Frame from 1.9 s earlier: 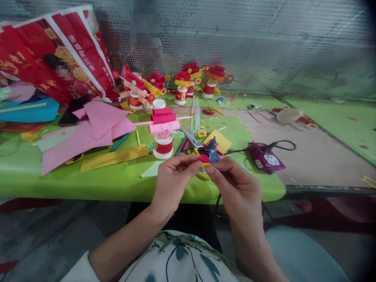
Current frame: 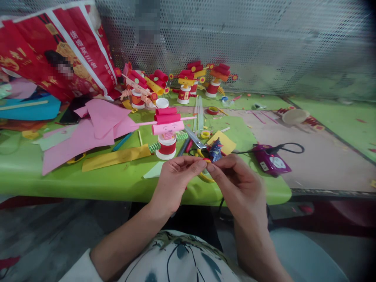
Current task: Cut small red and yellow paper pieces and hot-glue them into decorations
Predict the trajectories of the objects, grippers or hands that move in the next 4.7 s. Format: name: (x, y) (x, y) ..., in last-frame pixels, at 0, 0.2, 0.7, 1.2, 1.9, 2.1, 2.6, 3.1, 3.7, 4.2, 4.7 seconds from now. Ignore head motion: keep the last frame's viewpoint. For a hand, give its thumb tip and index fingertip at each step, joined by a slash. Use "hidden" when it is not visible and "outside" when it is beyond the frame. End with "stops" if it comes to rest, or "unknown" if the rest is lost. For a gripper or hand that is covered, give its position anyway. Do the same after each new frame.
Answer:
left hand: (208, 160)/(205, 160) (207, 158)/(205, 159) (209, 160)/(205, 159) (207, 158)/(207, 159) (206, 160)/(205, 161) (206, 161)/(206, 162) (207, 162)/(206, 167) (207, 163)/(206, 164) (207, 160)/(203, 162) (206, 161)/(203, 163) (209, 167)/(207, 169)
right hand: (208, 165)/(213, 170) (208, 165)/(211, 160) (208, 163)/(209, 167) (208, 161)/(207, 164) (203, 162)/(205, 164) (204, 161)/(206, 166) (208, 161)/(206, 168) (208, 162)/(208, 167) (203, 165)/(206, 168) (207, 163)/(205, 164) (209, 163)/(209, 171)

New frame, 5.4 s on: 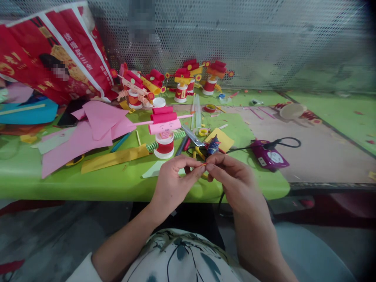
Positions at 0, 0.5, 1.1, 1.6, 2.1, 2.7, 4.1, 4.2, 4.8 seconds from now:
small yellow paper disc with red edge: (204, 164) (197, 164) (147, 168) (146, 162) (146, 159) (143, 156) (160, 160) (159, 160) (169, 164)
left hand: (207, 167)/(206, 168) (198, 164)/(197, 169) (147, 168)/(147, 167) (146, 162)/(147, 163) (146, 158)/(146, 157) (142, 156)/(142, 156) (159, 159)/(156, 160) (158, 160)/(156, 160) (168, 164)/(165, 164)
right hand: (206, 164)/(206, 167) (202, 163)/(201, 163) (194, 171)/(192, 169) (190, 172)/(187, 173) (185, 170)/(182, 171) (176, 168)/(174, 169) (172, 162)/(173, 170) (172, 162)/(173, 170) (171, 166)/(171, 170)

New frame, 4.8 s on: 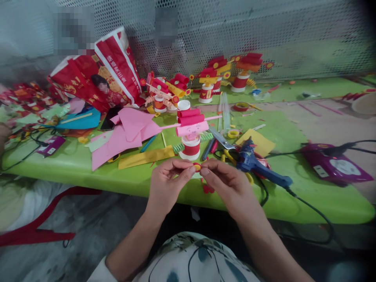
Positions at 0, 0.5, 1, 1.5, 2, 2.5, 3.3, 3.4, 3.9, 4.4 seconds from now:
right hand: (199, 169)/(199, 173) (199, 165)/(200, 169) (197, 168)/(198, 170) (197, 171)/(197, 167) (195, 170)/(197, 168) (196, 168)/(197, 171) (199, 165)/(199, 171) (199, 165)/(199, 170) (204, 166)/(204, 165) (205, 171)/(201, 168)

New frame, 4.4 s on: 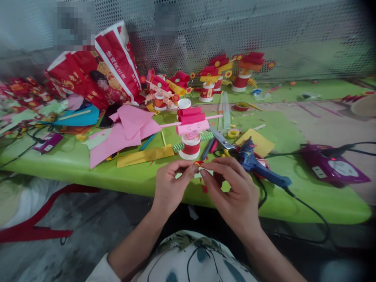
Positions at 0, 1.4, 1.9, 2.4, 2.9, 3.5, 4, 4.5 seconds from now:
small yellow paper disc with red edge: (197, 164) (216, 161) (221, 157) (235, 155) stops
small red paper disc: (199, 163) (217, 161) (222, 157) (236, 155) stops
blue hot glue gun: (254, 163) (252, 163) (287, 166) (350, 198) (333, 196) (324, 199) (314, 215) (320, 221)
left hand: (198, 166)/(198, 166) (219, 165)/(213, 163) (221, 159)/(219, 159) (233, 157)/(231, 155) (236, 160)/(231, 158) (237, 160)/(235, 159) (237, 160)/(235, 157) (233, 161)/(233, 157)
right hand: (205, 170)/(201, 168) (261, 173)/(260, 157) (281, 169)/(283, 156) (308, 201)/(298, 210) (301, 204)/(287, 204) (289, 204)/(281, 204) (284, 211)/(285, 197) (286, 216)/(291, 203)

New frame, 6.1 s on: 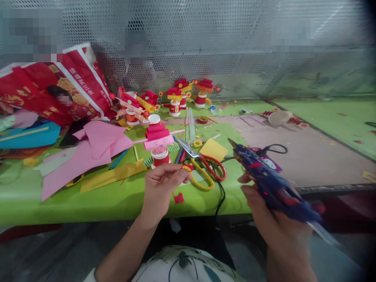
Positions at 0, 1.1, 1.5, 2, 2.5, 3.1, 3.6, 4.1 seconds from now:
small yellow paper disc with red edge: (186, 168) (197, 178) (195, 179) (194, 178) (192, 176) (192, 176) (190, 179) (186, 179)
small red paper disc: (187, 167) (197, 178) (195, 179) (194, 178) (192, 175) (192, 176) (190, 179) (186, 179)
blue hot glue gun: (269, 184) (207, 159) stops
left hand: (186, 171)/(185, 169) (195, 181)/(196, 181) (193, 181)/(196, 182) (192, 180)/(193, 182) (191, 178)/(190, 181) (192, 180)/(191, 184) (191, 184)/(191, 183) (184, 178)/(185, 185)
right hand: (241, 187)/(244, 184) (196, 179)/(197, 178) (199, 179)/(199, 181) (197, 180)/(199, 182) (193, 180)/(197, 183) (193, 178)/(196, 184) (192, 180)/(196, 186) (187, 181)/(191, 187)

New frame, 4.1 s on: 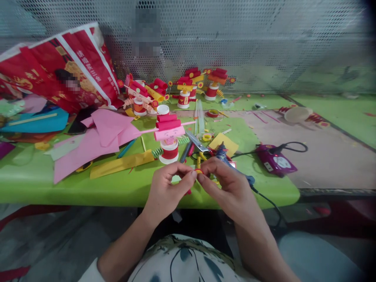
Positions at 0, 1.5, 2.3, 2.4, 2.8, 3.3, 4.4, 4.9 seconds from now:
small yellow paper disc with red edge: (198, 172) (155, 159) (145, 159) (145, 158) (134, 150) (130, 143) (134, 143) (135, 143)
small red paper disc: (198, 172) (155, 159) (145, 159) (145, 158) (134, 150) (130, 143) (134, 143) (135, 143)
blue hot glue gun: (224, 157) (224, 157) (239, 160) (239, 159) hidden hidden (112, 138) (125, 140)
left hand: (196, 170)/(196, 178) (152, 161)/(150, 160) (144, 161)/(142, 158) (144, 161)/(142, 158) (135, 153)/(133, 152) (129, 145)/(131, 147) (132, 144)/(132, 146) (134, 145)/(132, 145)
right hand: (199, 173)/(203, 180) (237, 173)/(236, 165) (242, 174)/(237, 159) (243, 174)/(238, 158) unknown

